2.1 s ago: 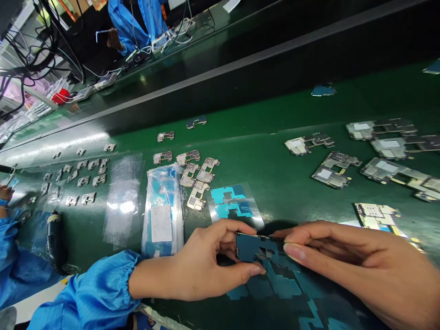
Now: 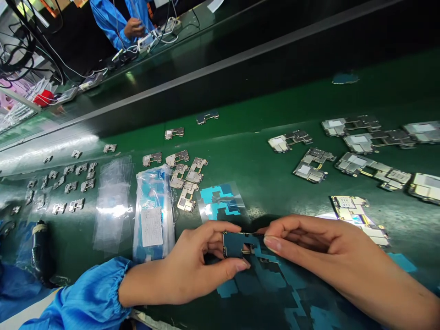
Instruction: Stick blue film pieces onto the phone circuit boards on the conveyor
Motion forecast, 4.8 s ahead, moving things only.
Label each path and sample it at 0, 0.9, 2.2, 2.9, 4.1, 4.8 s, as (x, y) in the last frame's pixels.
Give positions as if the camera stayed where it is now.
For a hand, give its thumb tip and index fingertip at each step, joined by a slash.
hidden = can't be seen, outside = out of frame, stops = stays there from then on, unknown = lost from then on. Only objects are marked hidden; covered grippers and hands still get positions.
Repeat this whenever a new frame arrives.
left hand: (248, 270)/(238, 229) (250, 275)/(239, 236) (253, 276)/(238, 238) (250, 273)/(238, 240) (240, 257)/(238, 237) (235, 244)/(230, 245)

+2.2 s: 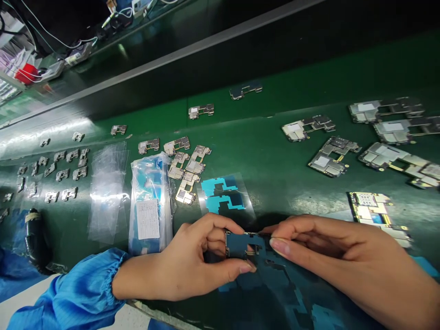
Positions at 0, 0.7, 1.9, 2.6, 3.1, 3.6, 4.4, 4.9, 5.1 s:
phone circuit board: (250, 247) (249, 247) (249, 245) (248, 250) (247, 252) (242, 254) (244, 254) (244, 249) (243, 248)
blue film piece: (249, 245) (249, 244) (249, 241) (248, 245) (247, 248) (244, 252) (244, 253) (243, 247) (243, 245)
left hand: (257, 278)/(241, 235) (254, 274)/(241, 237) (244, 258)/(241, 235) (238, 243)/(231, 242) (243, 242)/(245, 247) (247, 248)/(241, 246) (243, 245)/(240, 240) (250, 256)/(244, 239) (252, 259)/(244, 239)
right hand: (266, 240)/(276, 251) (264, 239)/(276, 253) (265, 241)/(272, 256) (266, 243)/(270, 257) (267, 244)/(267, 256) (257, 247)/(259, 259) (255, 247)/(257, 260) (261, 244)/(257, 256) (260, 247)/(255, 253)

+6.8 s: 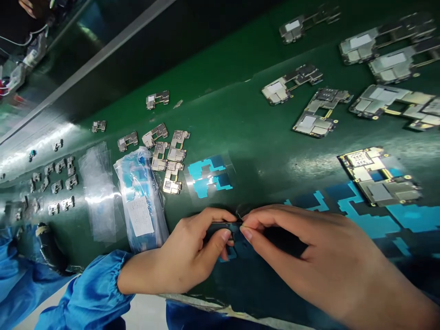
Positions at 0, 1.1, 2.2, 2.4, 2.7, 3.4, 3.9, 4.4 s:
phone circuit board: (233, 232) (234, 237) (233, 238) (232, 240) (229, 232) (221, 229) (234, 250) (232, 242)
blue film piece: (233, 231) (234, 237) (233, 237) (232, 239) (228, 229) (221, 221) (233, 244) (231, 236)
left hand: (231, 232)/(236, 224) (233, 232)/(231, 241) (233, 231)/(225, 239) (232, 231)/(225, 238) (229, 228)/(223, 230) (228, 232)/(213, 223) (227, 237)/(224, 229) (225, 230)/(216, 228)
right hand: (257, 223)/(249, 236) (255, 227)/(247, 241) (252, 229)/(247, 243) (252, 231)/(250, 250) (253, 215)/(238, 215) (238, 234)/(222, 223) (245, 232)/(238, 237) (238, 233)/(227, 235)

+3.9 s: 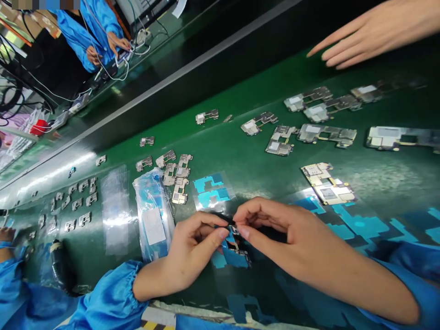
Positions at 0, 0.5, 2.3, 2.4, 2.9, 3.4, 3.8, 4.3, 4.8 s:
phone circuit board: (232, 238) (230, 233) (309, 51) (309, 51) (309, 51) hidden hidden hidden hidden
blue film piece: (232, 236) (230, 230) (308, 52) (308, 52) (308, 52) hidden hidden hidden hidden
phone circuit board: (207, 116) (207, 116) (228, 108) (228, 106) (236, 98) (245, 92) (235, 262) (241, 276) (243, 274)
left hand: (226, 230)/(225, 226) (224, 224)/(218, 227) (214, 218)/(224, 228) (215, 218)/(222, 224) (217, 226)/(217, 219) (190, 211)/(178, 191) (221, 250)/(205, 206) (247, 294)/(248, 263) (245, 279)/(247, 269)
right hand: (239, 223)/(234, 228) (234, 224)/(226, 228) (235, 102)/(232, 93) (231, 109)/(229, 100) (238, 102)/(238, 94) (248, 90)/(250, 83) (246, 246)/(240, 237) (271, 313)/(255, 291) outside

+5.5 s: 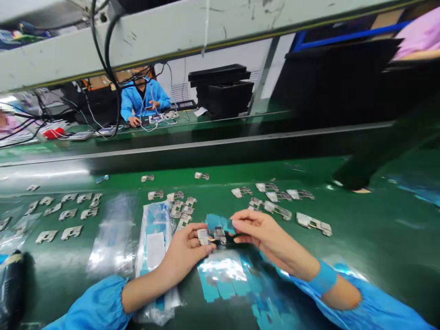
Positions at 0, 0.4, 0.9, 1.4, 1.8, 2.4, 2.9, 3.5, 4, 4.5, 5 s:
phone circuit board: (212, 237) (221, 249) (223, 253) (223, 253) (222, 253) (222, 253) (221, 253) (221, 251) (219, 246) (218, 249) (218, 245)
blue film piece: (219, 223) (220, 246) (222, 249) (222, 250) (221, 250) (221, 250) (220, 248) (220, 249) (219, 243) (218, 246) (218, 242)
left hand: (219, 249)/(206, 229) (221, 260)/(216, 237) (222, 263)/(220, 240) (221, 263)/(219, 240) (222, 264)/(219, 240) (222, 263)/(219, 239) (222, 263)/(219, 240) (221, 262)/(217, 243) (223, 256)/(212, 238) (214, 243)/(211, 241) (206, 231)/(207, 233)
right hand: (231, 223)/(231, 223) (230, 237)/(232, 243) (229, 240)/(232, 246) (229, 240)/(231, 245) (229, 243)/(232, 245) (228, 239)/(230, 246) (228, 242)/(229, 243) (231, 238)/(233, 238) (230, 249)/(223, 226) (221, 253)/(220, 239) (227, 255)/(224, 238)

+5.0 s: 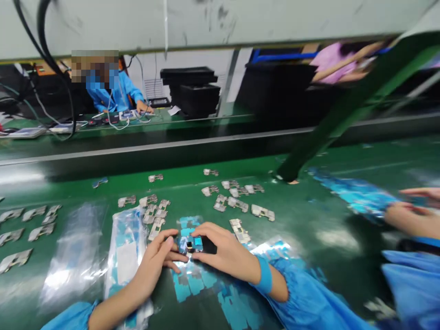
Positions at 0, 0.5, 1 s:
phone circuit board: (190, 246) (204, 171) (196, 171)
blue film piece: (190, 243) (204, 171) (196, 170)
left hand: (178, 235)/(180, 236) (198, 280)/(199, 274) (194, 280)/(200, 262)
right hand: (197, 255)/(195, 239) (207, 175)/(207, 166) (219, 170)/(220, 165)

